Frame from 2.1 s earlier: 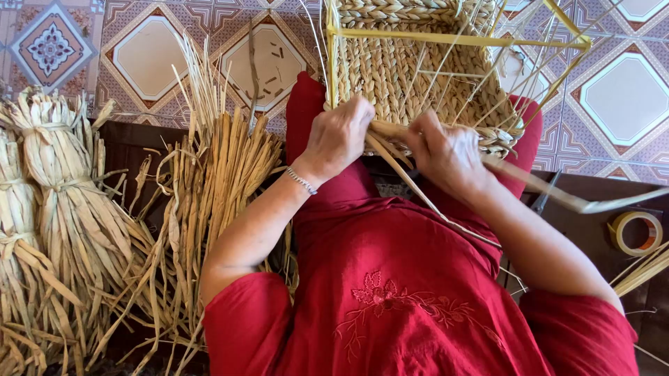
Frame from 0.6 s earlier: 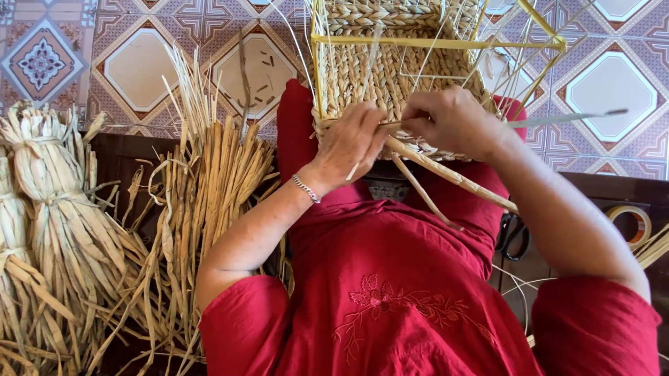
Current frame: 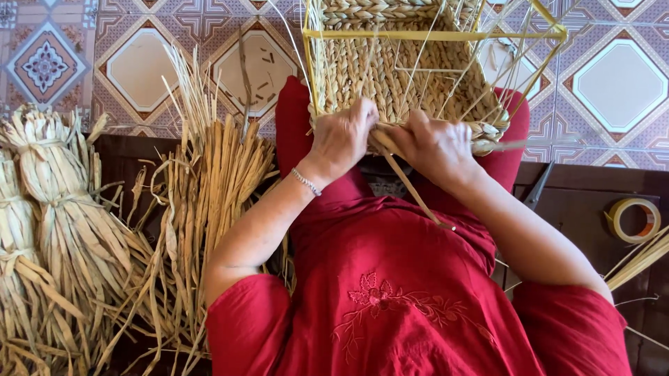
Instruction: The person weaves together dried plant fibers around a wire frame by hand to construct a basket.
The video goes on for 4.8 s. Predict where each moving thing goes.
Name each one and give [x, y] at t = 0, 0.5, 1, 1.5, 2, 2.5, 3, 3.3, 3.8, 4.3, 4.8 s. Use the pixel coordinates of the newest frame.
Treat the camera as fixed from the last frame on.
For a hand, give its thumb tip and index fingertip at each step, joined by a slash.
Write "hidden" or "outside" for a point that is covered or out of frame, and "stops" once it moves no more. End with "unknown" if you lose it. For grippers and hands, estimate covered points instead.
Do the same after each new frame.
left hand: [374, 109]/[370, 111] [387, 110]/[391, 99] [395, 157]/[418, 124] [397, 128]/[395, 121] [386, 125]/[380, 124] [387, 98]/[401, 78] [408, 139]/[414, 115] [401, 115]/[396, 108] [396, 116]/[406, 102] [388, 123]/[396, 104] [403, 109]/[404, 115]
right hand: [389, 132]/[416, 135] [407, 182]/[415, 158] [424, 131]/[425, 128] [435, 128]/[443, 114] [413, 126]/[433, 115] [429, 164]/[444, 132] [454, 138]/[443, 131] [435, 127]/[435, 117] [428, 108]/[425, 85] [433, 98]/[427, 84] [451, 106]/[445, 107]

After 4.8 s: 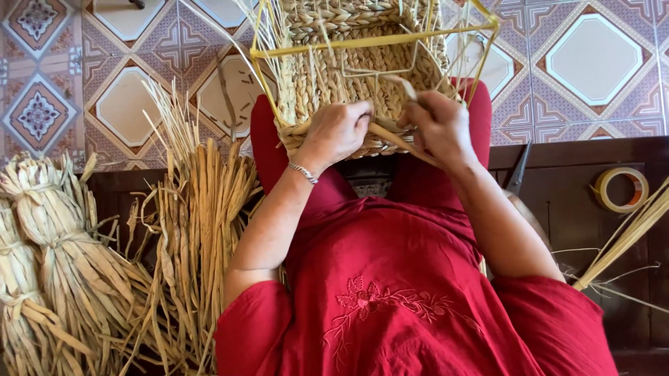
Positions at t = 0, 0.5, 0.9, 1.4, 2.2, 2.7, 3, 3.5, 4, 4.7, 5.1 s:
woven basket on a wire frame: [362, 78] [366, 80] [364, 83] [369, 81] [367, 81] [369, 77] [367, 80] [361, 80] [366, 78] [345, 100] [326, 103]
left hand: [367, 116]/[369, 122] [384, 109]/[377, 112] [395, 111]/[392, 113] [401, 148]/[407, 125] [385, 116]/[387, 118] [409, 109]/[408, 97] [401, 121]/[418, 110] [417, 131]/[409, 121] [407, 121]/[400, 112] [296, 161]/[286, 150] [202, 218]/[199, 216]
right hand: [410, 108]/[406, 108] [448, 141]/[446, 133] [425, 186]/[438, 166] [440, 117]/[435, 116] [415, 123]/[431, 116] [418, 148]/[425, 135] [431, 133]/[436, 127] [426, 125]/[435, 126] [418, 114]/[442, 121] [433, 139]/[441, 148] [416, 136]/[427, 145]

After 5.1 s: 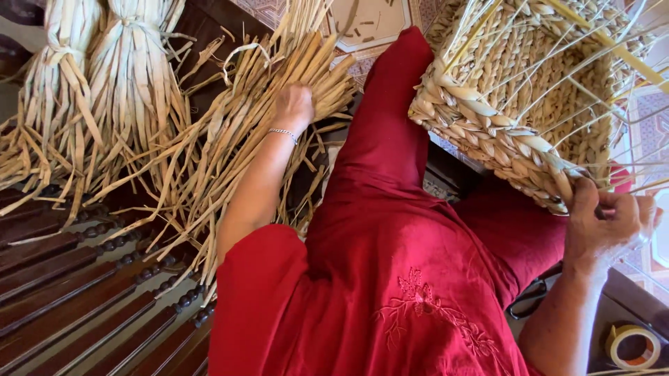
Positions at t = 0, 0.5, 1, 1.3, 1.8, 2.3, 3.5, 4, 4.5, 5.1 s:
woven basket on a wire frame: [528, 94] [576, 102] [636, 133] [647, 138] [643, 135] [628, 131] [659, 148] [635, 140] [602, 127] [563, 126]
long tan dried fiber strand: [282, 131] [429, 137] [614, 292] outside outside outside outside [664, 338] [631, 322] [625, 293]
left hand: [306, 101]/[304, 97] [414, 143]/[411, 135] [575, 207]/[594, 194] [635, 208]/[662, 205] [606, 206]/[600, 206] [627, 184]/[629, 190] [637, 240]/[661, 231] [660, 235]/[663, 222] [645, 202]/[648, 195] [567, 177]/[585, 178]
right hand: [589, 197]/[592, 214] [601, 217]/[607, 215] outside outside [655, 224]/outside [653, 233]/outside outside outside [633, 228]/[652, 248] [637, 235]/[643, 254]

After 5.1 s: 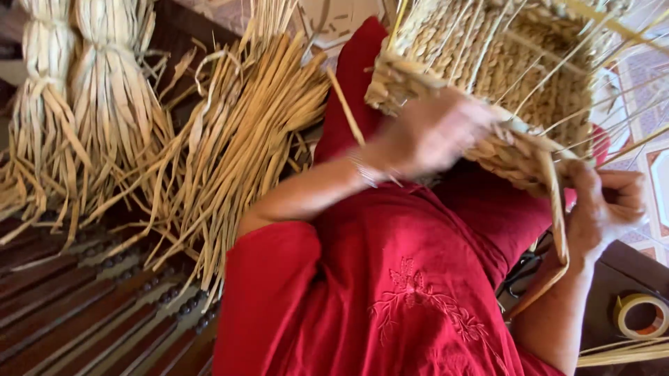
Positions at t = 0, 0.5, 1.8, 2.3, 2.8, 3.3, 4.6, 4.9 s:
woven basket on a wire frame: [497, 78] [508, 90] [514, 81] [521, 77] [593, 77] [593, 77] [594, 77] [606, 80]
short pale dried fiber strand: [353, 123] [331, 127] hidden hidden hidden hidden hidden hidden
long dried fiber strand: hidden hidden [221, 111] [303, 71] [562, 181] [522, 204] outside [667, 210]
left hand: [486, 118]/[496, 114] [331, 62]/[334, 68] [262, 34]/[242, 25] [354, 54]/[365, 60] [553, 177]/[540, 192] [562, 196]/[558, 211] [579, 151]/[590, 143] [607, 143]/[660, 122]
right hand: [578, 176]/[585, 194] [594, 190]/[597, 199] [597, 194]/[598, 200] [599, 179]/[608, 188] [584, 194]/[598, 182] [607, 209]/[594, 187] [602, 169]/[622, 170] [579, 215]/[631, 202]

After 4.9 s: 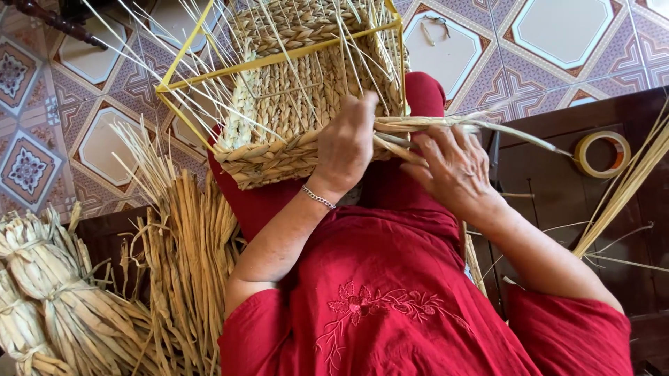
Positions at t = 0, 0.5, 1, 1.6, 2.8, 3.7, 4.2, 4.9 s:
woven basket on a wire frame: [305, 99] [311, 101] [312, 102] [314, 101] [312, 104] [309, 103] [303, 99] [234, 88]
long dried fiber strand: [439, 123] [529, 143] [451, 181] [447, 185] hidden hidden hidden hidden
left hand: [371, 113]/[372, 85] [386, 148]/[395, 110] [395, 137]/[391, 113] [391, 121]/[386, 117] [389, 117]/[371, 98] [405, 112]/[393, 108] [400, 111]/[390, 126] [165, 128]/[168, 142]
right hand: [406, 166]/[416, 136] [428, 132]/[422, 124] [433, 109]/[435, 99] [413, 128]/[433, 131] [455, 113]/[448, 104] [426, 104]/[415, 90] [456, 89]/[451, 82] [410, 27]/[394, 29]

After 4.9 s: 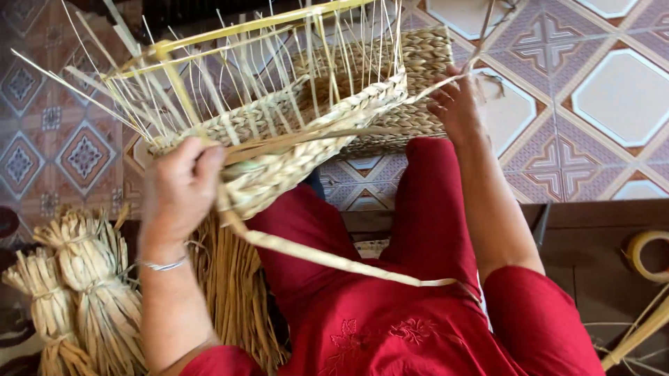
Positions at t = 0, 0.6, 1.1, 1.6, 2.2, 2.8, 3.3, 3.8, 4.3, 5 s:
woven basket on a wire frame: [287, 115] [318, 120] [364, 127] [358, 143] [337, 159] [341, 148] [339, 151] [345, 150] [350, 147] [350, 144]
left hand: [221, 146]/[222, 158] [200, 169]/[200, 167] [251, 163]/[250, 154] [265, 171]/[263, 164] [268, 172]/[269, 170] [271, 178]/[267, 149] [269, 186]/[269, 178] [280, 181]/[276, 183] [265, 188]/[260, 195] [274, 166]/[271, 157]
right hand: [464, 69]/[447, 69] [440, 84]/[457, 61] [491, 135]/[522, 109] [290, 301]/[286, 290] [276, 201]/[259, 198] [283, 182]/[282, 177] [264, 166]/[267, 167] [286, 174]/[291, 180] [286, 174]/[300, 176] [355, 200]/[353, 186]

